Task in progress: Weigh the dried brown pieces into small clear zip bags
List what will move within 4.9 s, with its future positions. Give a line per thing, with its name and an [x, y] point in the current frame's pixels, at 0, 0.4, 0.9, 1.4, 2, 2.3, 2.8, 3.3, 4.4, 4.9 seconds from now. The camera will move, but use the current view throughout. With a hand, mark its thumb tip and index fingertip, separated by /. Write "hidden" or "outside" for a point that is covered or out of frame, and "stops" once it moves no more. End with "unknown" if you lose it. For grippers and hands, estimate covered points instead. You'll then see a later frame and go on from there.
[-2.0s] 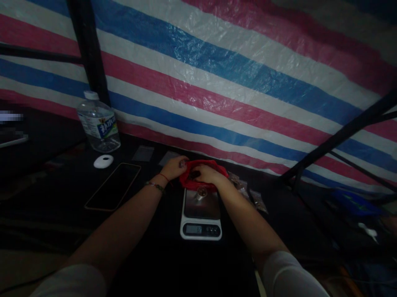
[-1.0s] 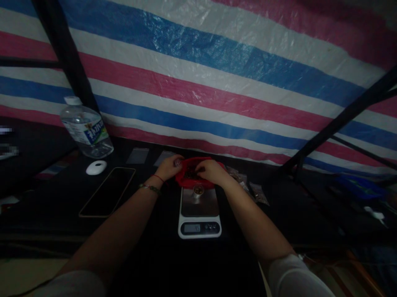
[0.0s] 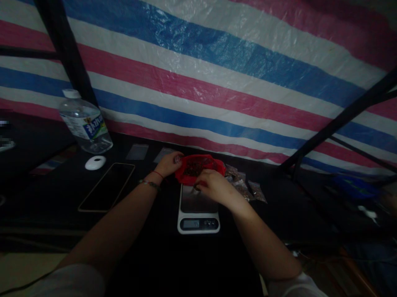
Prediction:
small clear plastic cup: [197, 190] [197, 190] [197, 190] [197, 190] [197, 190] [197, 190] [197, 190] [200, 186] [207, 171] [204, 170]
small clear zip bag: [177, 159] [177, 159] [178, 159] [177, 159] [178, 158] [178, 158] [175, 156] [173, 153] [196, 170] [197, 171]
left hand: [181, 162]/[184, 156] [181, 162]/[184, 156] [181, 162]/[185, 156] [181, 162]/[184, 156] [181, 162]/[183, 156] [181, 162]/[183, 156] [180, 157]/[180, 151] [182, 156]/[176, 148] [202, 178]/[199, 169] [207, 181]/[206, 168]
right hand: [198, 186]/[194, 189] [204, 168]/[198, 169] [197, 167]/[193, 165] [198, 170]/[193, 169] [200, 173]/[194, 171] [201, 171]/[196, 171] [216, 167]/[206, 162] [200, 195]/[194, 179] [205, 176]/[204, 166] [204, 176]/[200, 164]

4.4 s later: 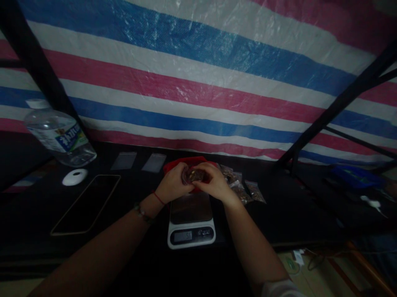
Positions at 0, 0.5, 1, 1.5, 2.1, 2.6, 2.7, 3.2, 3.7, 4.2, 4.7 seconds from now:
small clear plastic cup: [197, 176] [193, 176] [196, 170] [196, 174] [186, 199] stops
small clear zip bag: [186, 176] [186, 177] [185, 176] [174, 167] [171, 171] [172, 171] [172, 171] [172, 171] [173, 176] [190, 162] [191, 163]
left hand: [193, 183]/[188, 174] [198, 186]/[196, 172] [199, 184]/[194, 167] [183, 170]/[179, 157] [175, 165]/[174, 155] [176, 166]/[175, 157] [176, 166]/[176, 156] [175, 166]/[176, 156] [171, 167]/[183, 161] [185, 170]/[184, 162] [184, 170]/[183, 170]
right hand: [195, 182]/[193, 171] [193, 182]/[188, 170] [198, 175]/[196, 160] [197, 183]/[192, 167] [197, 196]/[189, 191] [191, 193]/[187, 193] [191, 193]/[186, 194] [199, 174]/[189, 174] [180, 172]/[177, 172] [195, 154]/[191, 155] [200, 161]/[199, 157]

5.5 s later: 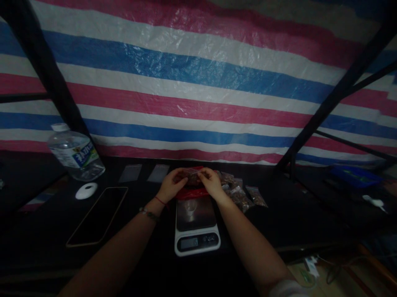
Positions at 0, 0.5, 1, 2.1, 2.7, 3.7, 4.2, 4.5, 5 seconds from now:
small clear zip bag: [193, 177] [190, 181] [192, 181] [191, 182] [191, 184] [191, 180] [252, 181] [252, 193] [252, 195]
left hand: [187, 178]/[187, 172] [188, 179]/[189, 180] [189, 178]/[189, 180] [187, 179]/[187, 180] [190, 181]/[190, 182] [183, 175]/[183, 175] unknown
right hand: [198, 174]/[198, 175] [191, 180]/[191, 178] [194, 177]/[193, 178] [194, 178]/[194, 180] [191, 180]/[191, 182] [198, 173]/[197, 175] [253, 172]/[251, 172] [250, 180]/[249, 177] [206, 166]/[201, 164]

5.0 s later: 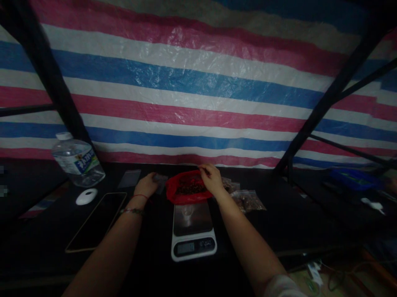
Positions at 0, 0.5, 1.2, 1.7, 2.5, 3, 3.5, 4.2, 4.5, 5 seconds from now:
small clear zip bag: [159, 180] [179, 175] [184, 182] [184, 181] [188, 179] [187, 179] [187, 177] [168, 174] [170, 179] [170, 180]
left hand: [156, 181]/[157, 174] [168, 175]/[172, 166] [175, 178]/[175, 168] [174, 177]/[173, 167] [180, 178]/[176, 167] [181, 179]/[177, 167] [174, 175]/[170, 165] [175, 178]/[170, 164] [176, 186]/[175, 170] [176, 184]/[176, 171]
right hand: [203, 171]/[198, 170] [194, 180]/[192, 175] [193, 181]/[190, 177] [192, 183]/[189, 179] [197, 180]/[199, 177] [194, 181]/[190, 179] [191, 185]/[191, 173] [197, 181]/[190, 180] [190, 194]/[188, 187] [186, 193]/[180, 189]

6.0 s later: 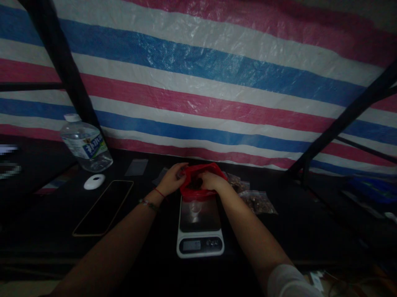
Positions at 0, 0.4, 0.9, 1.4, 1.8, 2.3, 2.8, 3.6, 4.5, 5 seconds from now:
right hand: [202, 190]/[194, 182] [202, 189]/[194, 186] [200, 184]/[195, 180] [199, 187]/[192, 185] [201, 184]/[195, 185] [192, 188]/[189, 182] [195, 186]/[189, 185] [197, 186]/[190, 183] [198, 185]/[191, 185] [198, 182]/[194, 182]

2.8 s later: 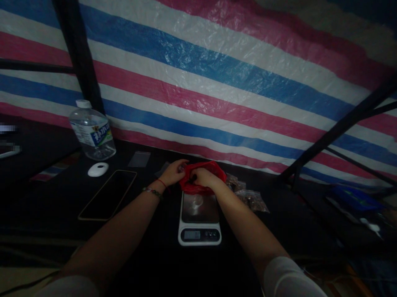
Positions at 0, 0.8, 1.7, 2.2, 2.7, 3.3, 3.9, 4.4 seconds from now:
right hand: [196, 182]/[189, 180] [197, 182]/[190, 179] [199, 181]/[192, 180] [200, 178]/[195, 178] [196, 198]/[192, 198] [193, 192]/[190, 189] [195, 193]/[191, 191] [191, 193]/[185, 188]

